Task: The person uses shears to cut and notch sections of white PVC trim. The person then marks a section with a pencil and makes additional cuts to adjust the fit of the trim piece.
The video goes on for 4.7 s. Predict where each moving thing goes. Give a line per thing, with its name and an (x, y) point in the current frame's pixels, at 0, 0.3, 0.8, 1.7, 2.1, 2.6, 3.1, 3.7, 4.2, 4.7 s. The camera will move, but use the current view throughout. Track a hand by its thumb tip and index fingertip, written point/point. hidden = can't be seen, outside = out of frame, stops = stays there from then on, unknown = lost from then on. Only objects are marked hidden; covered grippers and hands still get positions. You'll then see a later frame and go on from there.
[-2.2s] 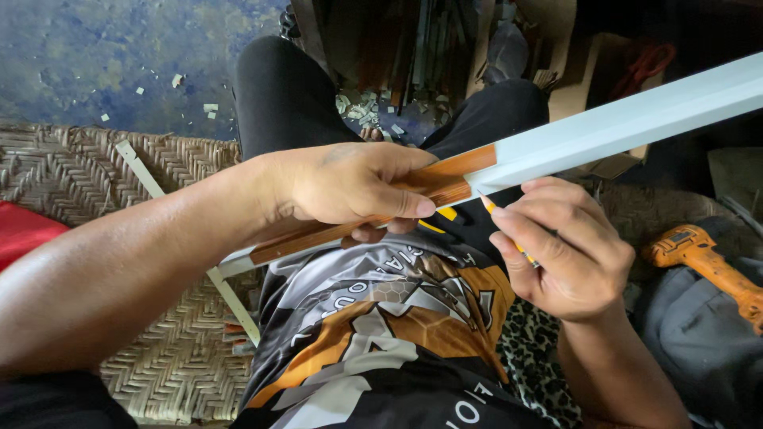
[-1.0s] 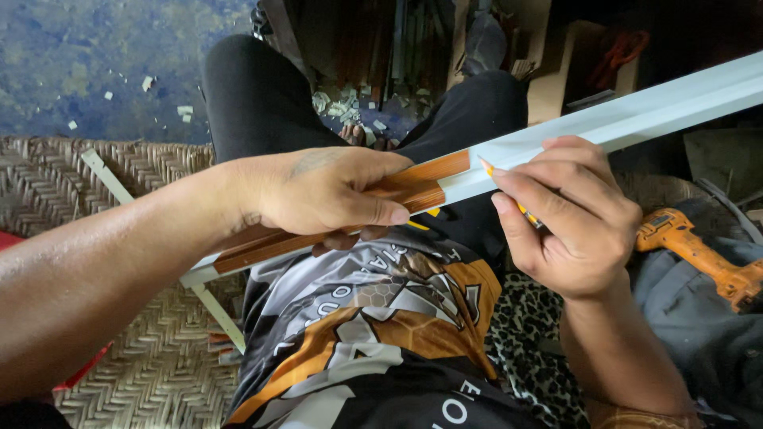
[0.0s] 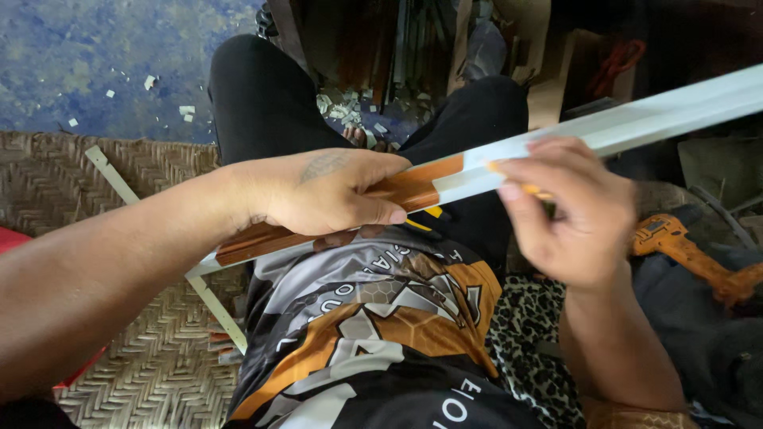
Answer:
white PVC trim: (495, 158) (501, 180) (503, 157) outside (301, 118) (440, 111) (420, 108) (399, 87) (389, 108) (384, 113)
brown wood-grain trim piece: (372, 199) (370, 196) (322, 165) (298, 220) stops
yellow pencil: (527, 186) (526, 118) (525, 131) (465, 99) hidden hidden hidden hidden hidden hidden
tin snips with blue and orange handles: hidden hidden hidden hidden hidden (577, 227) (605, 235) (446, 237) (435, 232) (430, 232)
left hand: (404, 214)/(412, 203) (389, 235)/(382, 197) (338, 191)/(362, 137) (343, 100)/(366, 93) (371, 88)/(362, 99) (370, 137)/(369, 121) (370, 130)/(362, 125) (366, 115)/(361, 107) (365, 128)/(373, 119) (358, 132)/(364, 125)
right hand: (507, 176)/(505, 161) (521, 145)/(523, 133) (512, 134)/(517, 122) (470, 115)/(460, 94) (550, 254)/(551, 262) (552, 240)/(591, 240) (578, 238)/(599, 227) (434, 282)/(423, 236) (416, 283)/(404, 224) (419, 278)/(402, 219)

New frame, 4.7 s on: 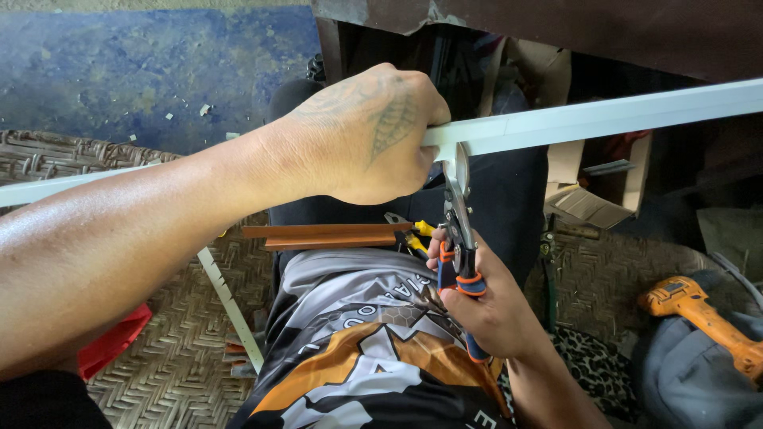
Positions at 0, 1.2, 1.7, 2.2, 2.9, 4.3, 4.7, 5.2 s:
white PVC trim: (444, 139) (439, 143) (437, 137) (429, 136) (429, 144) (441, 126) (440, 126) (457, 156)
left hand: (422, 152)/(424, 148) (419, 154)/(422, 147) (414, 158)/(420, 149) (396, 151)/(405, 145) (400, 156)/(407, 155) (415, 134)/(420, 117) (425, 135)/(433, 101) (436, 169)/(470, 108)
right hand: (448, 292)/(436, 236) (442, 283)/(428, 253) (433, 257)/(436, 255) (440, 286)/(436, 232) (435, 282)/(427, 239) (442, 273)/(442, 235) (441, 272)/(445, 232) (455, 272)/(447, 248)

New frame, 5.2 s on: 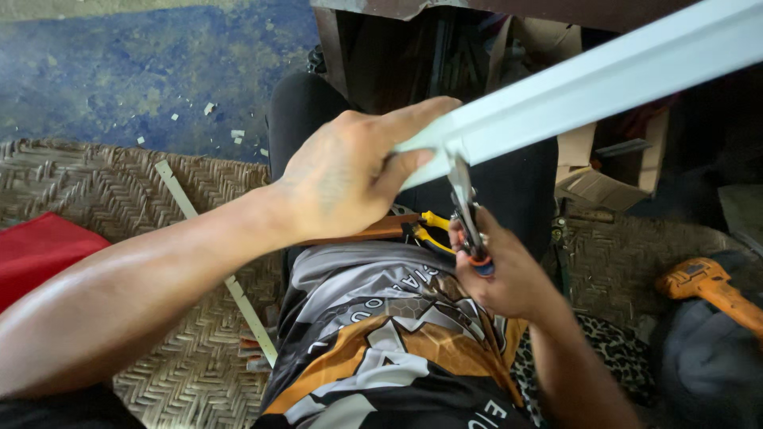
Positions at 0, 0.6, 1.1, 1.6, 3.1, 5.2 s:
white PVC trim: (451, 141) (442, 139) (438, 140) (432, 119) (486, 170) outside
tin snips with blue and orange handles: (472, 232) (534, 206) (529, 211) stops
black-handled snips: (560, 248) (560, 248) (560, 248) (609, 288) (501, 234) (600, 270)
left hand: (430, 155)/(462, 90) (435, 150)/(462, 125) (426, 160)/(443, 129) (411, 141)/(423, 103) (463, 182)/(489, 141) outside
right hand: (460, 261)/(451, 237) (503, 237)/(536, 174) (553, 259)/(584, 262) (602, 276)/(605, 272) (480, 265)/(480, 230) (611, 256)/(642, 245)

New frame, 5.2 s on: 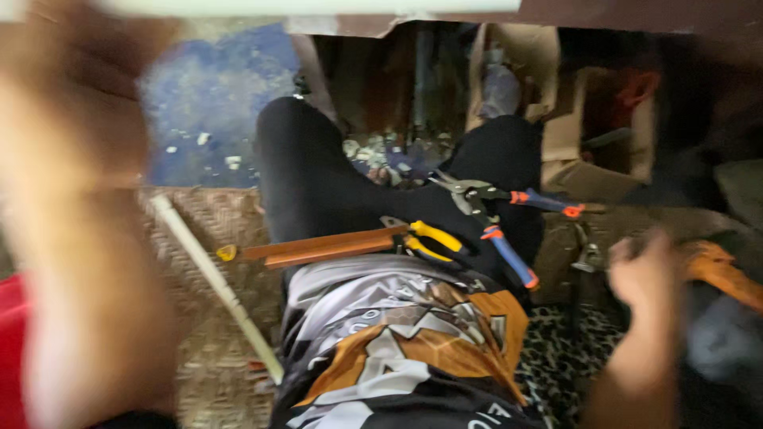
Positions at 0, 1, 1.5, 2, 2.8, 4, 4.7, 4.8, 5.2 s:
white PVC trim: (238, 6) (351, 117) (357, 140) (398, 251) (380, 263) (369, 249) (325, 194) (329, 192) (332, 190)
tin snips with blue and orange handles: (495, 212) (498, 226) (433, 275) (419, 310) (405, 318) (380, 314) (410, 277) (424, 269) (424, 268)
black-handled snips: (593, 256) (571, 306) stops
left hand: (76, 31)/outside (340, 123)/(320, 52) (360, 168)/(333, 115) (438, 293)/(388, 227) (424, 289)/(380, 239) (358, 280)/(347, 224) (324, 203)/(306, 172) (321, 196)/(309, 169) (316, 183)/(315, 165)
right hand: (608, 240)/(640, 226) (498, 261)/(494, 209) (427, 292)/(419, 248) (409, 300)/(414, 270) (404, 304)/(409, 251) (396, 298)/(396, 270) (433, 307)/(426, 247) (445, 300)/(433, 245) (455, 293)/(443, 237)

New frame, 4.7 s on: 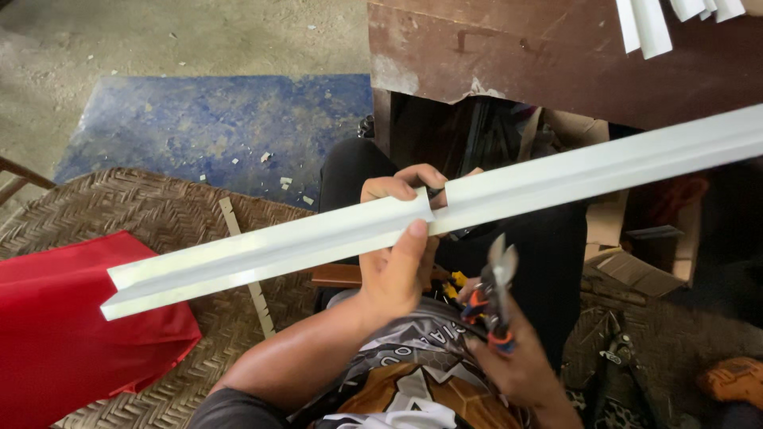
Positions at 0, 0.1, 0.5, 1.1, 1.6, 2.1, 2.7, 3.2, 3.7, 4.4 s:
white PVC trim: (423, 217) (424, 216) (417, 216) (402, 217) (418, 207) (419, 232) (418, 245) (450, 242) (447, 214) (447, 222)
tin snips with blue and orange handles: (492, 298) (507, 293) (513, 292) (525, 294) (521, 272) (518, 284) (558, 306) (487, 276) (479, 294) (475, 285)
left hand: (422, 224)/(409, 196) (418, 218)/(410, 195) (407, 207)/(406, 192) (419, 208)/(406, 195) (420, 203)/(410, 171) (416, 249)/(409, 209) (419, 267)/(417, 238) (464, 253)/(458, 237) (453, 225)/(472, 192) (443, 236)/(455, 213)
right hand: (469, 346)/(471, 287) (482, 341)/(479, 286) (493, 336)/(491, 280) (505, 316)/(509, 273) (513, 304)/(503, 268) (520, 313)/(500, 290) (593, 339)/(521, 309) (488, 317)/(471, 280) (474, 336)/(459, 299) (466, 326)/(459, 295)

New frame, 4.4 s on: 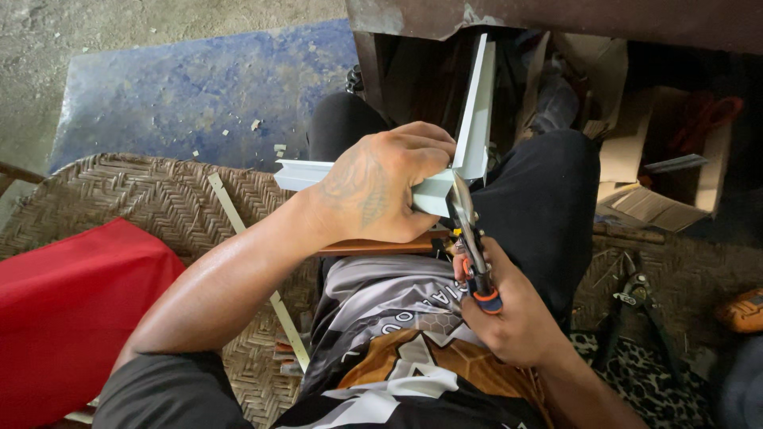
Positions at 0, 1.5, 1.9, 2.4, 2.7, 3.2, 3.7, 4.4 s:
white PVC trim: (435, 191) (310, 140) (161, 254) (197, 319) (228, 275) (328, 150) (331, 132) (408, 134)
white PVC trim offcut: hidden hidden (204, 163) (236, 210) stops
tin snips with blue and orange handles: (475, 256) (538, 254) (543, 278) (537, 279) (552, 276) (525, 257) (522, 257) (541, 237)
left hand: (432, 207)/(444, 180) (327, 151)/(315, 86) (270, 219)/(256, 191) (279, 285)/(281, 257) (287, 243)/(269, 204) (343, 158)/(346, 97) (354, 163)/(404, 109) (406, 177)/(416, 93)
right hand: (466, 300)/(458, 268) (525, 292)/(528, 252) (538, 294)/(540, 260) (537, 296)/(536, 261) (549, 298)/(550, 261) (508, 278)/(560, 232) (503, 286)/(552, 226) (521, 271)/(562, 218)

